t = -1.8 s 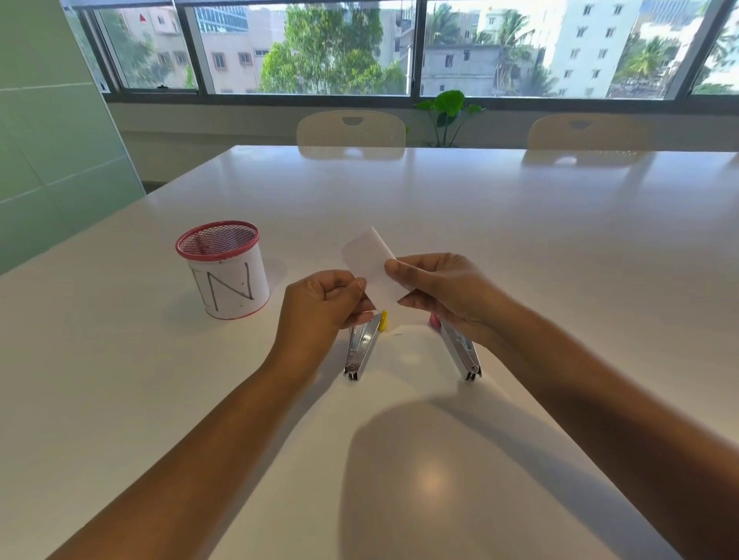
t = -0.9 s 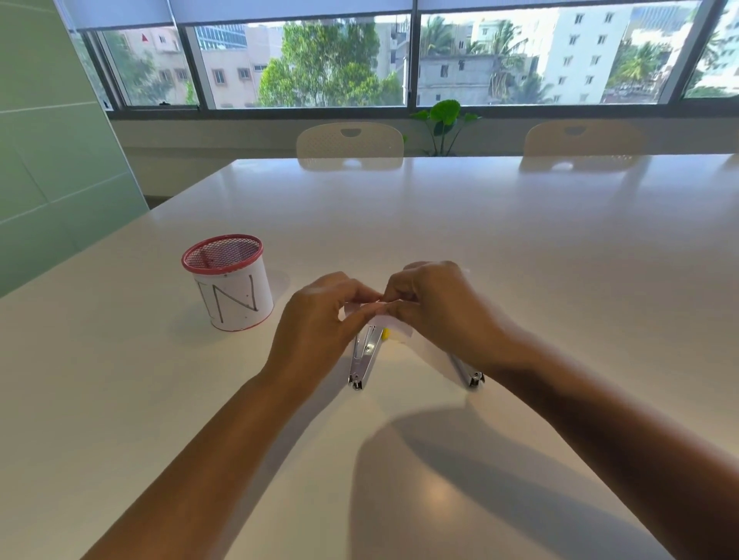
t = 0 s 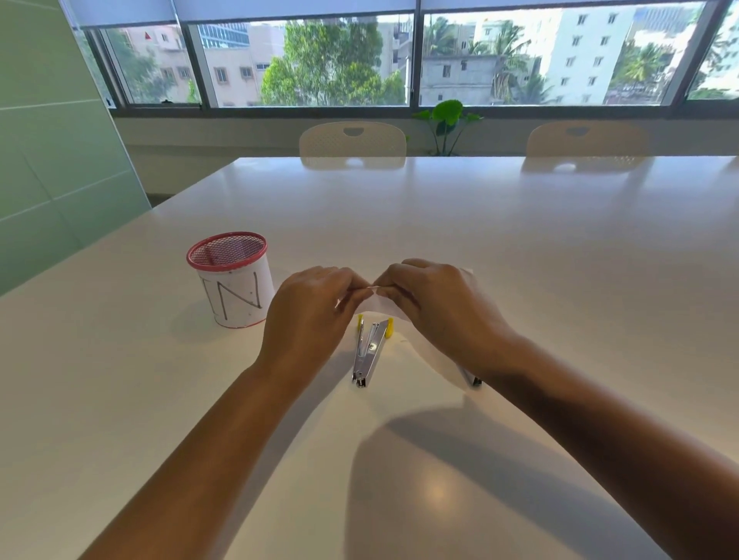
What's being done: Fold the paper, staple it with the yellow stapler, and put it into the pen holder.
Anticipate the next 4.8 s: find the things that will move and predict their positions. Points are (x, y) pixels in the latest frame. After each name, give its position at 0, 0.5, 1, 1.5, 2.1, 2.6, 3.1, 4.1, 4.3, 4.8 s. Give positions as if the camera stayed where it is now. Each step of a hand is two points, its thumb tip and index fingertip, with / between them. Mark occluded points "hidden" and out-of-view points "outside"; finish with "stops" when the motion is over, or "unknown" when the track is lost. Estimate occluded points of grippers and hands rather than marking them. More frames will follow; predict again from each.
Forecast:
folded white paper: (376, 299) (378, 295) (368, 286) (349, 269) (323, 263) (330, 271) (329, 269) (367, 289) (373, 297) (371, 295)
yellow stapler: (371, 350) (371, 350) (371, 350) (371, 350) (377, 340) (389, 325) (396, 283) (387, 319) (393, 331) (393, 319)
left hand: (374, 292)/(361, 292) (362, 281)/(361, 279) (342, 259)/(347, 267) (339, 262)/(343, 259) (299, 250)/(307, 265) (313, 258)/(316, 277) (309, 257)/(312, 265) (347, 274)/(355, 276) (359, 280)/(371, 283) (396, 314)/(386, 286)
right hand: (380, 280)/(371, 281) (383, 276)/(391, 277) (380, 273)/(388, 276) (381, 270)/(378, 263) (362, 359)/(361, 317) (399, 335)/(400, 338) (390, 289)/(376, 294) (358, 316)/(364, 305) (357, 316)/(361, 309) (361, 311)/(367, 306)

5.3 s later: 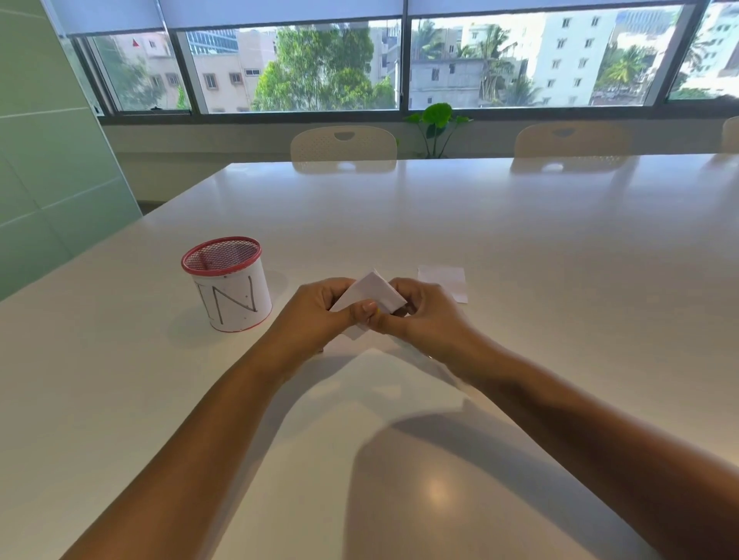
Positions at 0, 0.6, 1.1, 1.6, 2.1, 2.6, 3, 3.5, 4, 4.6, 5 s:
folded white paper: (371, 296) (345, 276) (349, 285) (361, 295) (364, 292) (357, 306) (362, 309) (362, 311) (362, 306) (356, 308) (353, 300)
yellow stapler: (398, 314) (417, 317) (384, 362) stops
left hand: (377, 296)/(379, 284) (336, 279)/(334, 260) (341, 285)/(341, 259) (346, 283)/(367, 288) (362, 291)/(364, 292) (359, 288)/(356, 287) (363, 291)/(359, 291) (360, 292)/(353, 288) (358, 292)/(357, 290) (355, 293)/(349, 286) (352, 289)/(342, 279)
right hand: (358, 310)/(370, 305) (378, 282)/(402, 301) (355, 325)/(393, 313) (384, 286)/(381, 278) (385, 277)/(390, 298) (364, 302)/(376, 316) (370, 301)/(375, 316) (369, 296)/(376, 315) (372, 296)/(375, 309) (372, 298)/(365, 306) (381, 299)/(371, 296)

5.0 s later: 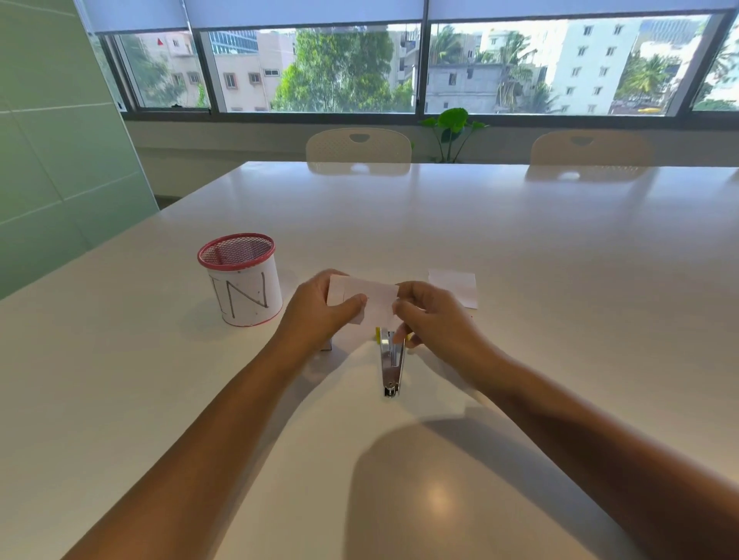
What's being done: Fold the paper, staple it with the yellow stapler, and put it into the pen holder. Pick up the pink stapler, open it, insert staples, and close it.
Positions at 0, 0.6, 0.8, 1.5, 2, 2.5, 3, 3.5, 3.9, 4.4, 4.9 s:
folded white paper: (364, 300) (207, 237) (205, 237) (240, 244) (238, 246) (240, 250) stops
pink stapler: (476, 374) (476, 374) (476, 374) (476, 374) (476, 374) (476, 374) (476, 374) (476, 374) (476, 374) (463, 342) (427, 339)
left hand: (363, 289)/(353, 279) (195, 250)/(206, 234) (198, 256)/(209, 241) (220, 247)/(215, 211) (205, 241)/(206, 222) (249, 240)/(243, 223) (259, 238)/(239, 225) (382, 308)/(379, 301) (384, 308)/(381, 305) (390, 299)/(385, 301) (409, 295)/(381, 323)
right hand: (391, 300)/(382, 297) (394, 305)/(380, 285) (391, 306)/(376, 288) (386, 312)/(372, 292) (374, 310)/(358, 292) (382, 307)/(366, 295) (418, 275)/(406, 260) (488, 293)/(464, 282) (451, 290)/(474, 314) (459, 315)/(464, 317) (409, 299)/(414, 292)

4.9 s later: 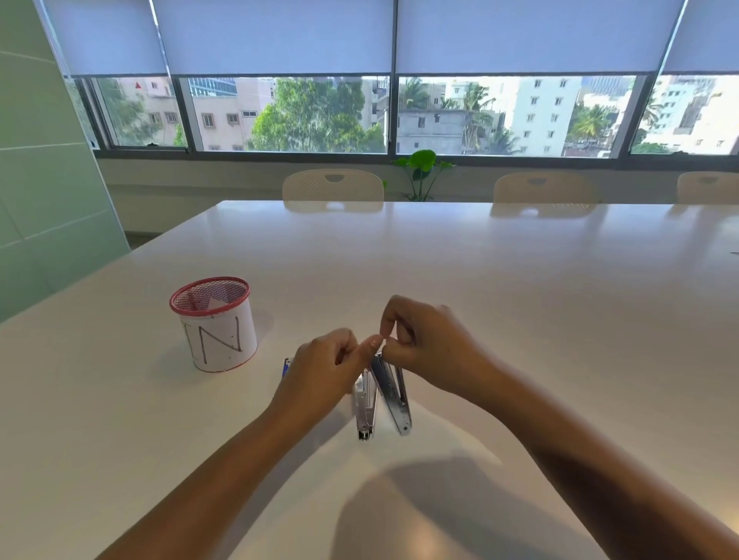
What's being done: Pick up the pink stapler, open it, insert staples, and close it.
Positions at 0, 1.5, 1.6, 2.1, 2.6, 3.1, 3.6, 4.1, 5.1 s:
pink stapler: (391, 387) (405, 334) (411, 336) (412, 343) (428, 371) (406, 391) (391, 389) (384, 383) (376, 378)
left hand: (379, 338)/(354, 365) (375, 362)/(409, 366) (377, 362)/(416, 363) (392, 393)/(421, 373) (409, 373)/(425, 383) (424, 394)/(423, 403) (403, 383)/(398, 401) (396, 375)/(392, 394) (384, 368)/(381, 387)
right hand: (381, 340)/(385, 334) (459, 271)/(421, 295) (470, 278)/(429, 291) (448, 279)/(406, 290) (428, 276)/(404, 301) (388, 305)/(351, 317) (383, 309)/(385, 289) (387, 314)/(395, 297) (387, 315)/(392, 292)

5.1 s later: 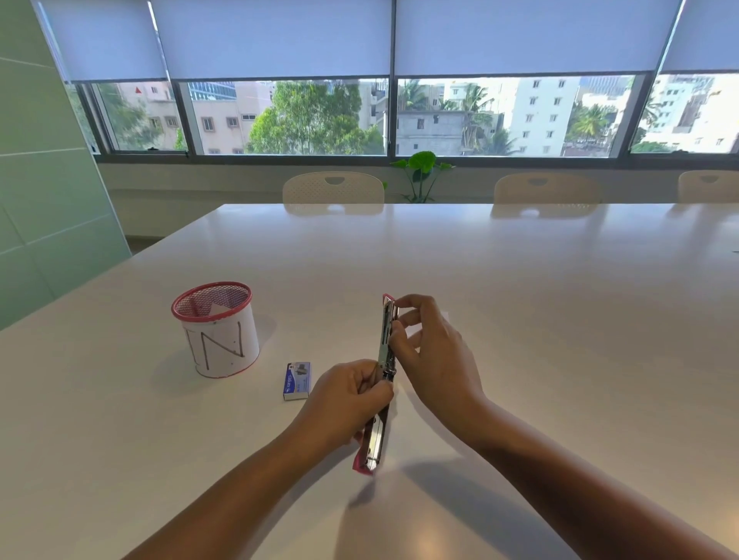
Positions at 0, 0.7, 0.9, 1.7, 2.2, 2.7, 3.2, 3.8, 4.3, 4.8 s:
pink stapler: (380, 384) (374, 389) (372, 389) (405, 365) (417, 398) stops
blue staple box: (297, 380) (297, 380) (297, 380) (297, 380) (300, 376) (303, 346) (345, 332) (359, 337) (353, 332) (359, 342)
left hand: (388, 373)/(385, 393) (378, 366)/(380, 391) (371, 364)/(370, 394) (329, 330)/(321, 358) (326, 367)/(288, 345) (310, 349)/(297, 318) (340, 329)/(314, 321) (346, 330)/(344, 334) (340, 330)/(332, 325) (349, 340)/(349, 342)
right hand: (390, 320)/(395, 297) (376, 329)/(379, 332) (370, 332)/(379, 332) (391, 332)/(391, 326) (405, 374)/(406, 365) (402, 314)/(408, 326) (370, 340)/(362, 327) (391, 305)/(382, 309) (380, 346)/(378, 337) (375, 353)/(374, 345)

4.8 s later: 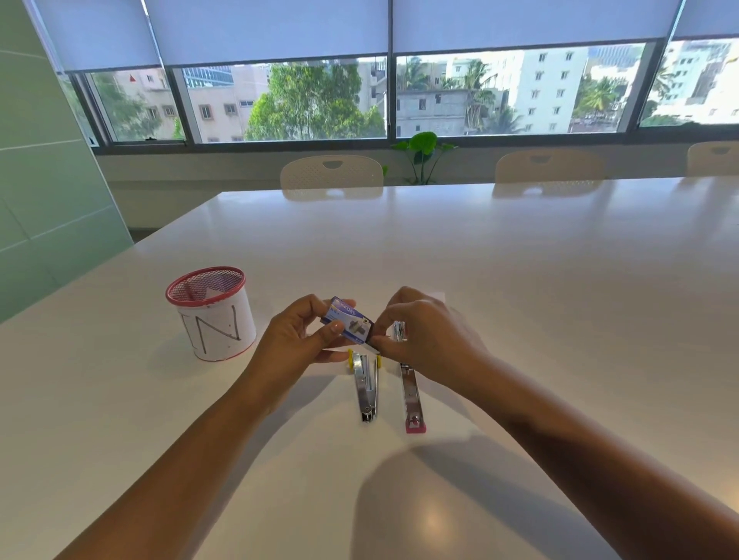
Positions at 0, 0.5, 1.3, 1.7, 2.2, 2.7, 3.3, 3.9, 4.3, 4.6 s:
pink stapler: (409, 378) (409, 378) (409, 378) (409, 378) (409, 378) (409, 378) (407, 375) (369, 350) (329, 382) (322, 381)
blue staple box: (349, 321) (334, 308) (340, 311) (335, 309) (336, 316) (309, 353) (312, 368) hidden hidden hidden
small strip of staples: hidden (396, 305) (370, 316) (364, 316) (372, 312) (411, 286) hidden hidden hidden hidden
left hand: (341, 320)/(340, 322) (317, 304)/(318, 306) (332, 311)/(312, 300) (335, 311)/(322, 292) (341, 316)/(325, 302) (324, 349)/(325, 333) (325, 325)/(319, 324) (354, 322)/(369, 341) (352, 331)/(371, 337) (345, 341)/(379, 340)
right hand: (367, 332)/(367, 325) (391, 299)/(389, 306) (370, 307)/(371, 310) (364, 307)/(368, 312) (371, 300)/(368, 309) (408, 284)/(407, 284) (391, 340)/(400, 343) (361, 314)/(370, 317) (338, 336)/(346, 349) (407, 305)/(389, 290)

